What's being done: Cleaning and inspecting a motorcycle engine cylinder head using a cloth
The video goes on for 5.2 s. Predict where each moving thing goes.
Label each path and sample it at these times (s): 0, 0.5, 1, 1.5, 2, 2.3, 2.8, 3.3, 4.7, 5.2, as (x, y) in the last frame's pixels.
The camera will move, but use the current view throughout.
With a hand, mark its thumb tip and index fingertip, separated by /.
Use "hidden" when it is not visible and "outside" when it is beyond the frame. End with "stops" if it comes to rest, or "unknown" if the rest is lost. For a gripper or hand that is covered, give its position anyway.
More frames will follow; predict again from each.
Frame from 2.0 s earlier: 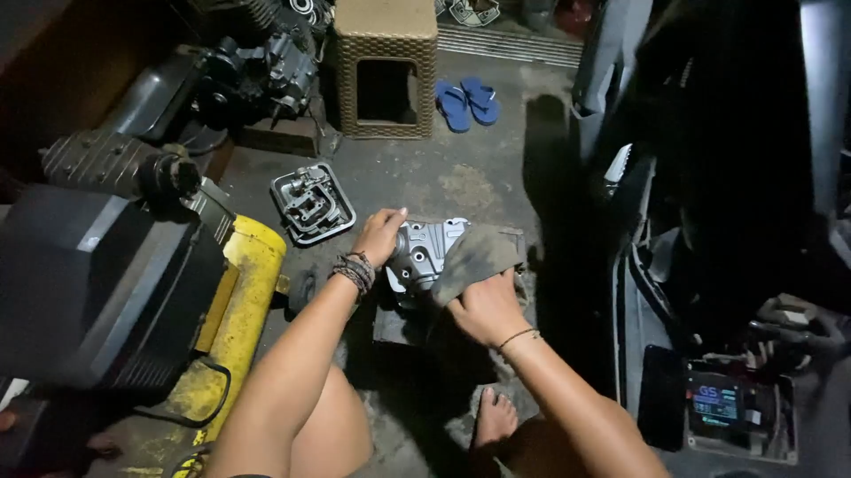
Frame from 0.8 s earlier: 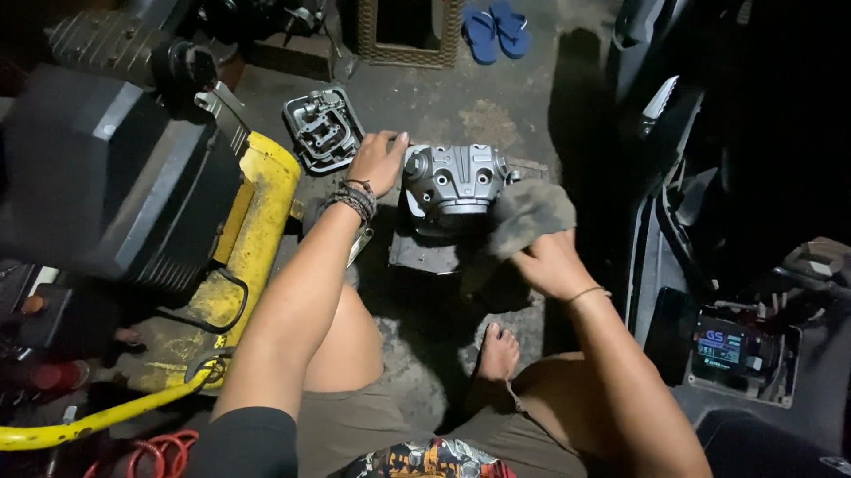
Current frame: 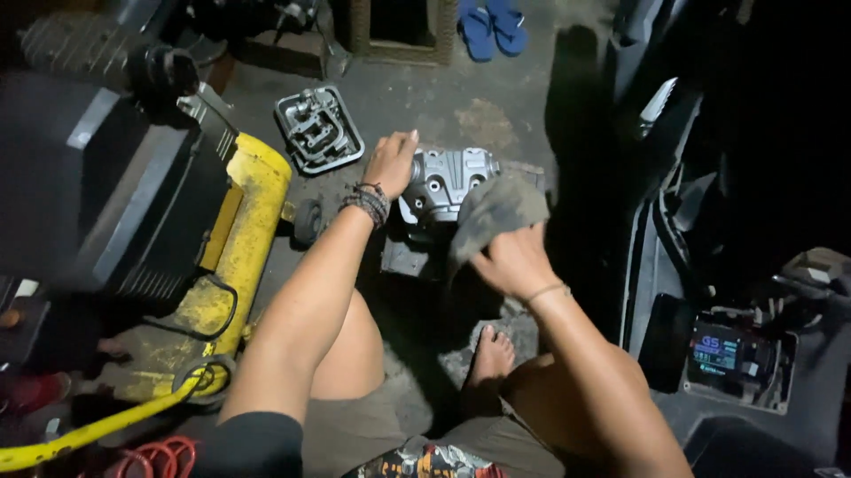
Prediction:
right hand: (472, 238)/(473, 214) (472, 257)/(473, 238) (494, 254)/(491, 234) (471, 247)/(480, 218) (465, 252)/(467, 228) (461, 249)/(468, 236) (486, 240)/(479, 214) (465, 252)/(466, 235) (470, 246)/(470, 223) (462, 235)/(463, 216)

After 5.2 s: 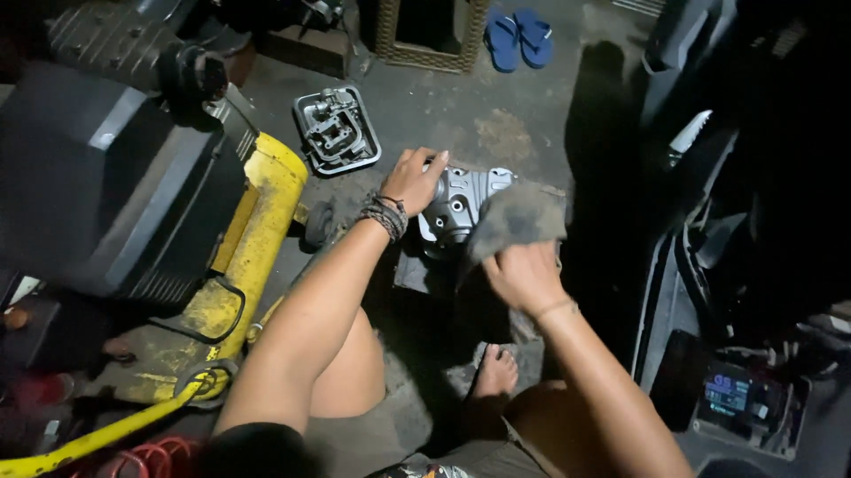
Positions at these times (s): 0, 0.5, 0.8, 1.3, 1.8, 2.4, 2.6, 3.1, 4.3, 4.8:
dirty grey cloth: (517, 222) (526, 229) (529, 216) (523, 208) (534, 210) (524, 200) (520, 195) (523, 195) (525, 200) (531, 210)
right hand: (485, 252)/(486, 233) (504, 259)/(503, 246) (504, 238)/(504, 229) (504, 227)/(502, 210) (523, 232)/(517, 210) (500, 224)/(498, 201) (502, 218)/(521, 243) (500, 218)/(515, 243) (507, 226)/(521, 246) (501, 234)/(506, 241)

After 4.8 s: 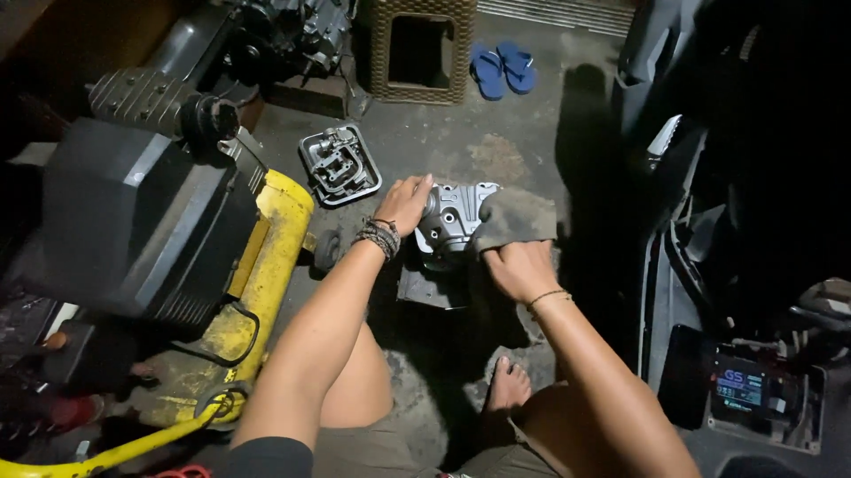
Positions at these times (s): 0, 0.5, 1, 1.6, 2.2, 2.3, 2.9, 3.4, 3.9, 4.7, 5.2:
dirty grey cloth: (515, 223) (526, 226) (549, 242) (527, 247) (523, 250) (521, 248) (507, 240) (495, 235) (507, 238) (499, 236) (478, 235)
left hand: (431, 175)/(423, 183) (417, 178)/(400, 188) (397, 173)/(383, 184) (416, 174)/(402, 183) (423, 171)/(406, 180) (421, 172)/(405, 182) (419, 174)/(404, 182) (412, 163)/(408, 164) (427, 180)/(411, 172) (430, 183)/(407, 177) (430, 186)/(404, 175)
right hand: (488, 247)/(495, 254) (505, 250)/(504, 237) (524, 270)/(523, 246) (506, 277)/(504, 254) (496, 277)/(498, 252) (496, 277)/(496, 252) unknown

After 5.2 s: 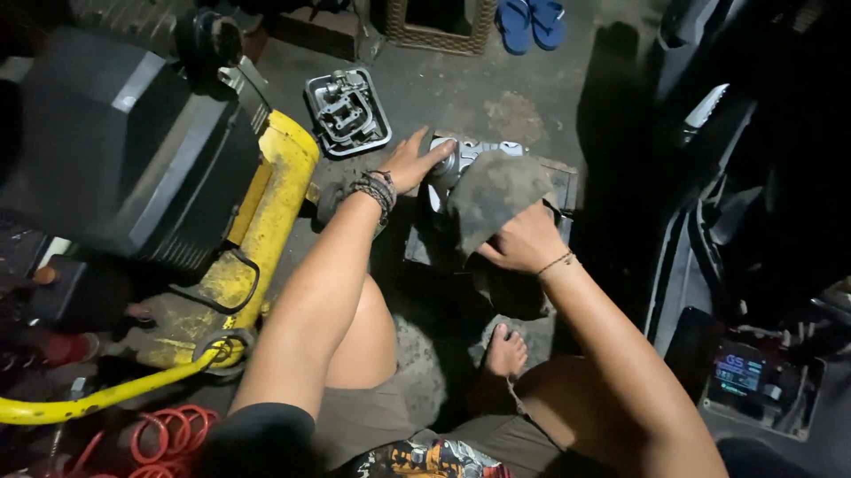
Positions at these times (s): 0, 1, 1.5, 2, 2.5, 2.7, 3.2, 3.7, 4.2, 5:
dirty grey cloth: (497, 199) (492, 195) (506, 193) (530, 207) (518, 206) (521, 204) (530, 212) (545, 218) (514, 205) (531, 205)
right hand: (496, 230)/(499, 195) (483, 236)/(484, 199) (497, 233)/(498, 195) (522, 240)/(524, 202) (514, 236)/(516, 198) (520, 237)/(521, 198) (527, 240)/(528, 201) (543, 245)/(546, 205) (506, 236)/(509, 197) (518, 242)/(518, 201)

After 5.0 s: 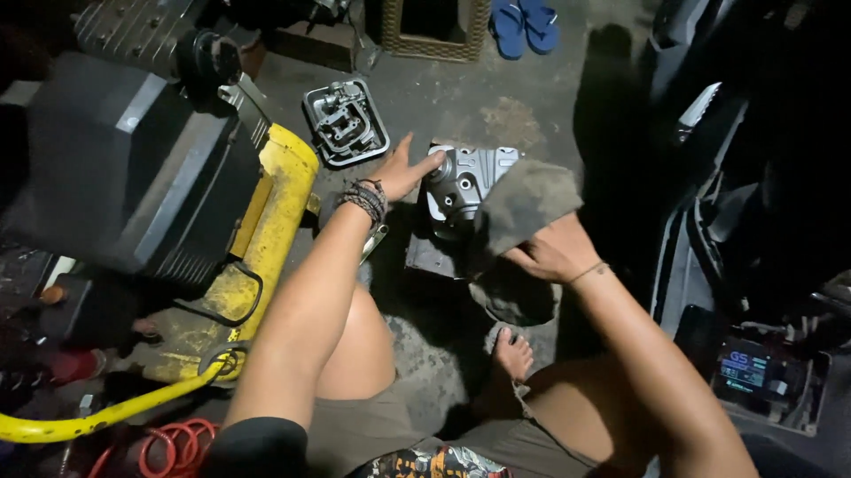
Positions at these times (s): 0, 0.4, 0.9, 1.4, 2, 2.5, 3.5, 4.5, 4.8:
dirty grey cloth: (525, 211) (527, 220) (533, 231) (533, 220) (531, 209) (500, 197) (541, 223) (536, 222) (539, 212)
left hand: (446, 151)/(409, 135) (444, 149)/(408, 139) (442, 147)/(409, 138) (439, 147)/(410, 140) (436, 146)/(402, 137) (434, 154)/(398, 138) (423, 153)/(397, 143) stops
right hand: (513, 248)/(512, 208) (522, 256)/(521, 216) (525, 261)/(527, 221) (521, 257)/(524, 216) (518, 252)/(518, 213) (484, 246)/(483, 208) (532, 255)/(533, 218) (520, 250)/(523, 211) (517, 245)/(518, 208)

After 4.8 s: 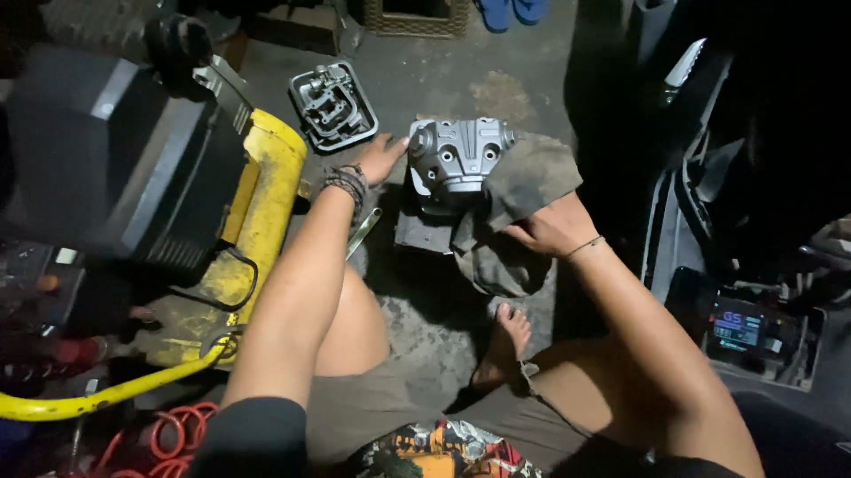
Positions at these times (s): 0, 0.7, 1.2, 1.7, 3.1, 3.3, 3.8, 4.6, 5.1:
dirty grey cloth: (524, 194) (484, 187) (481, 195) (519, 208) (520, 197) (496, 176) (523, 177) (480, 173) (516, 189)
left hand: (407, 140)/(386, 139) (407, 143)/(387, 141) (405, 151)/(380, 140) (395, 149)/(373, 139) (398, 139)/(381, 141) (401, 134)/(384, 137) (391, 133)/(371, 134) (396, 142)/(378, 139) (397, 141)/(380, 140)
right hand: (504, 228)/(503, 191) (466, 229)/(464, 193) (465, 235)/(462, 201) (509, 237)/(506, 204) (511, 228)/(515, 197) (505, 220)/(509, 185) (494, 221)/(499, 177) (451, 226)/(466, 184) (497, 223)/(510, 185)

